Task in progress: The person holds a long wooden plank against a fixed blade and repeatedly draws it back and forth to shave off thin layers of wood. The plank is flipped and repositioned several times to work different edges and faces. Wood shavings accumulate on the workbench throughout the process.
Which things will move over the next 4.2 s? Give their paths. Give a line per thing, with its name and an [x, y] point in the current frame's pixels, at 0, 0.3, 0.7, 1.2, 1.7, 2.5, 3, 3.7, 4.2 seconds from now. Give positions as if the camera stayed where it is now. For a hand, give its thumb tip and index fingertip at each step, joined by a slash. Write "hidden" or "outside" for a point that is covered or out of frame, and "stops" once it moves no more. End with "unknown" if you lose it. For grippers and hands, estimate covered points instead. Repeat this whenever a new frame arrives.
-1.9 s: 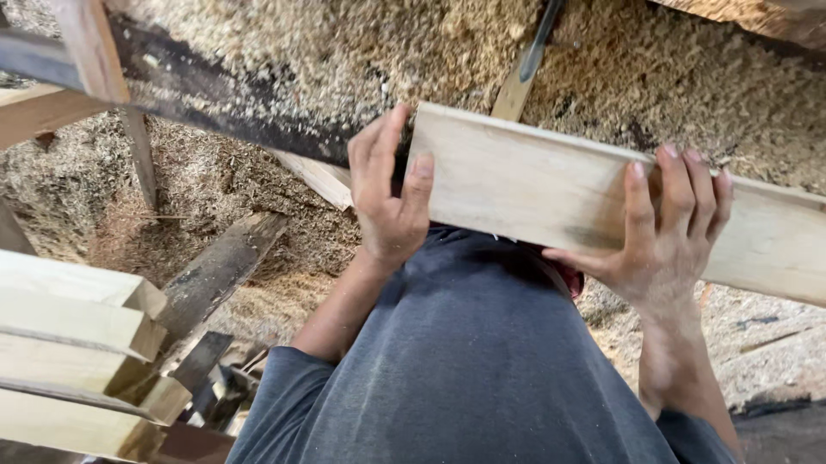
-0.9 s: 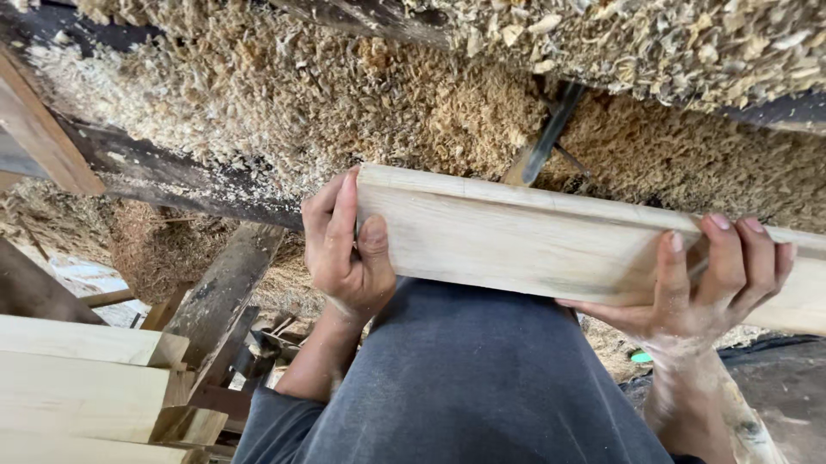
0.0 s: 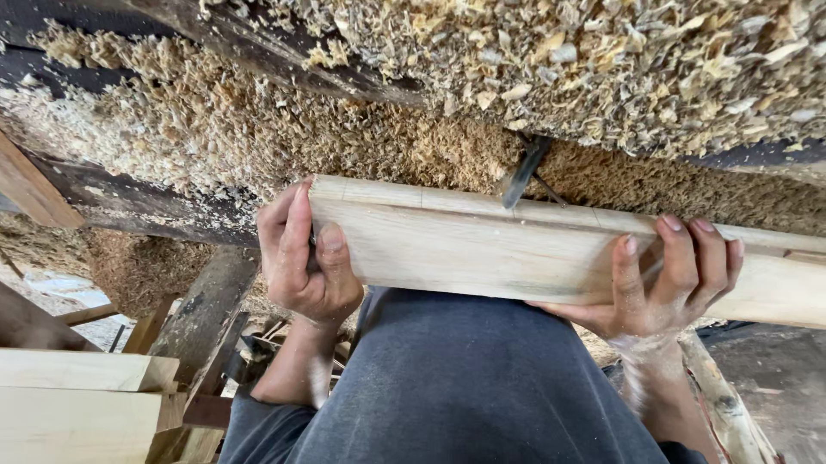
long pale wooden plank: [568, 258] [567, 252] [568, 246] [576, 281] [571, 273] [579, 254] [578, 264] [574, 252] [574, 243]
left hand: [331, 229]/[306, 191] [331, 216]/[307, 180] [330, 207]/[303, 170] [349, 240]/[297, 198] [355, 248]/[308, 214] [361, 230]/[316, 193] [369, 229]/[325, 183] [368, 232]/[319, 196] [375, 216]/[326, 174]
right hand: [537, 298]/[626, 234] [537, 294]/[627, 228] [541, 291]/[628, 221] [540, 312]/[632, 248] [552, 296]/[626, 238] [550, 300]/[639, 232] [551, 305]/[640, 242] [565, 299]/[638, 236] [558, 288]/[642, 229]

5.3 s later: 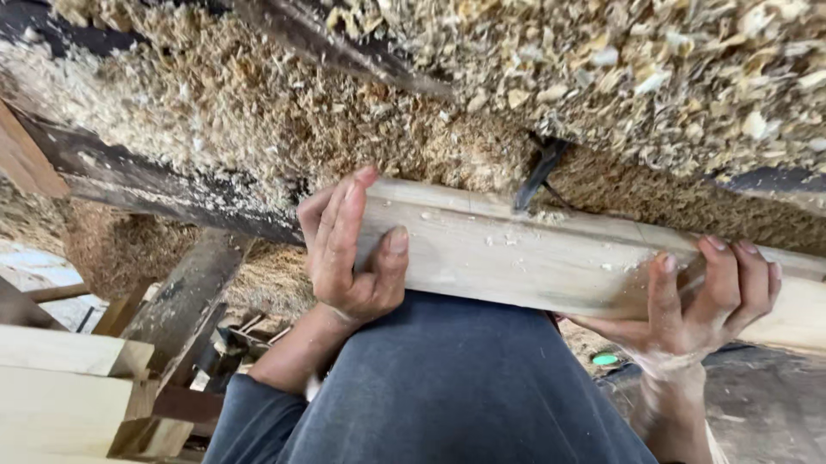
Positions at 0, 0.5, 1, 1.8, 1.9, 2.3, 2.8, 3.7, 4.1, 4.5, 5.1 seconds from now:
long pale wooden plank: [591, 267] [603, 265] [606, 299] [598, 269] [597, 264] [597, 276] [599, 283] [598, 276] [601, 316] [600, 291] [601, 275]
left hand: [399, 233]/[356, 193] [401, 221]/[359, 178] [408, 247]/[366, 202] [412, 228]/[373, 183] [412, 224]/[370, 183] [405, 224]/[365, 176] [412, 249]/[374, 213] [410, 229]/[369, 187] [418, 262]/[374, 222] [420, 254]/[381, 219] [427, 236]/[389, 194]
right hand: [579, 297]/[662, 252] [574, 310]/[675, 255] [591, 303]/[666, 258] [594, 309]/[675, 257] [589, 306]/[673, 257] [589, 307]/[675, 256] [596, 317]/[674, 264] [582, 305]/[684, 262] [593, 327]/[667, 274] [592, 327]/[676, 276] [600, 330]/[683, 268]

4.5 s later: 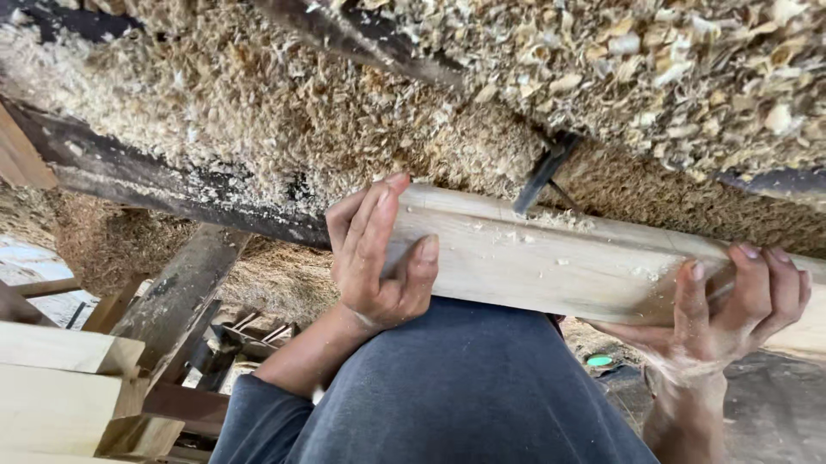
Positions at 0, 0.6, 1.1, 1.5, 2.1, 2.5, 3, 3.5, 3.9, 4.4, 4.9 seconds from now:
long pale wooden plank: [613, 272] [614, 255] [611, 295] [602, 276] [604, 264] [606, 270] [632, 284] [614, 295] [625, 263] [610, 278] [616, 270]
left hand: [424, 234]/[385, 192] [433, 215]/[394, 166] [434, 241]/[388, 196] [426, 244]/[387, 203] [433, 229]/[394, 187] [429, 223]/[396, 179] [475, 333]/[456, 201] [497, 312]/[468, 181] [478, 312]/[450, 191] [473, 292]/[447, 167] [461, 320]/[435, 215]
right hand: [599, 314]/[689, 258] [608, 317]/[696, 250] [605, 325]/[694, 260] [661, 289]/[687, 259] [690, 281]/[692, 263] [614, 333]/[688, 265] [567, 325]/[673, 268] [561, 295]/[650, 228] [571, 305]/[663, 237] [568, 285]/[650, 211] [562, 315]/[643, 257]

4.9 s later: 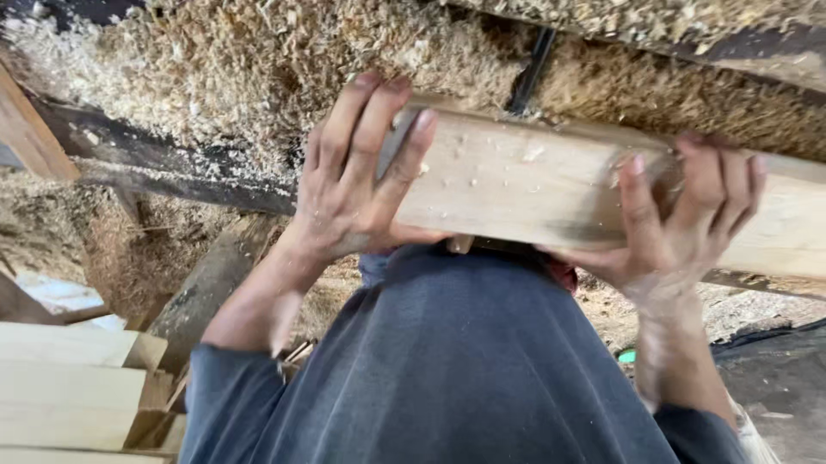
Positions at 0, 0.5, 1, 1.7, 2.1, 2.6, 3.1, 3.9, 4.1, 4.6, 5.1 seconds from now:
long pale wooden plank: [590, 191] [578, 199] [586, 182] [560, 195] [580, 190] [590, 174] [592, 178] [596, 171] [598, 181] [593, 164] [584, 144]
left hand: [447, 254]/[412, 149] [454, 218]/[418, 105] [419, 218]/[392, 125] [414, 241]/[379, 146] [432, 230]/[394, 111] [463, 223]/[448, 118] [446, 221]/[412, 120] [463, 231]/[454, 133] [450, 237]/[414, 122] [474, 220]/[459, 130] [468, 204]/[468, 109]
right hand: [550, 251]/[617, 179] [533, 231]/[603, 148] [541, 237]/[613, 152] [516, 244]/[574, 169] [582, 198]/[615, 161] [553, 232]/[633, 143] [552, 222]/[622, 141] [557, 238]/[630, 150] [553, 243]/[626, 160] [570, 239]/[629, 154] [573, 218]/[640, 125]

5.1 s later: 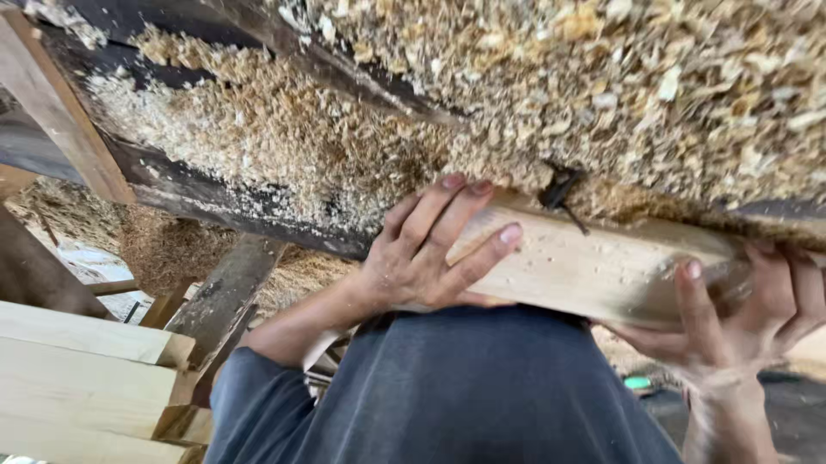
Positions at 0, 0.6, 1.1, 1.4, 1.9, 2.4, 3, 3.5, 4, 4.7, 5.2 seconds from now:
long pale wooden plank: [626, 275] [611, 327] [553, 309] [525, 305] [522, 295] [521, 286] [537, 264] [537, 321] [539, 301] [532, 296] [548, 334]
left hand: [502, 310]/[514, 233] [435, 328]/[401, 244] [464, 345]/[421, 260] [465, 346]/[426, 278] [468, 329]/[444, 247] [467, 327]/[457, 249] [474, 313]/[462, 225] [469, 358]/[453, 278] [475, 329]/[467, 254] [471, 328]/[474, 253] [491, 351]/[475, 266]
right hand: [603, 327]/[685, 266] [573, 363]/[659, 308] [600, 355]/[700, 313] [596, 356]/[721, 310] [568, 357]/[670, 307] [573, 350]/[692, 301] [579, 340]/[713, 294] [569, 376]/[681, 331] [575, 356]/[700, 301] [584, 356]/[716, 306] [582, 364]/[698, 304]

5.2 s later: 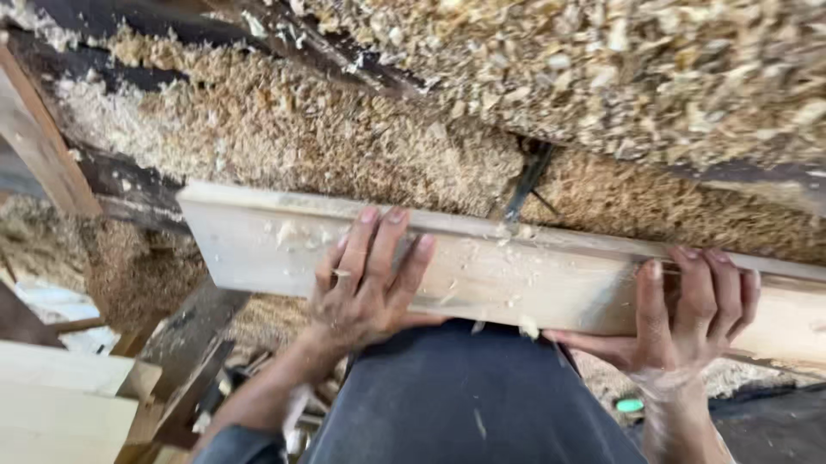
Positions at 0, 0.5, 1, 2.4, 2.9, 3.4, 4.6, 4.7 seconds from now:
long pale wooden plank: [506, 273] [496, 254] [491, 240] [500, 246] [515, 247] [510, 263] stops
left hand: [451, 298]/[425, 208] [420, 247]/[427, 213] [428, 256]/[434, 200] [438, 231]/[450, 197] [477, 289]/[441, 203] [465, 297]/[447, 211] [468, 301]/[463, 214] [476, 305]/[453, 214]
right hand: [545, 307]/[643, 224] [556, 304]/[660, 237] [552, 302]/[662, 241] [557, 298]/[667, 239] [615, 300]/[717, 211] [567, 307]/[672, 245] [585, 316]/[702, 254] [606, 325]/[716, 242]

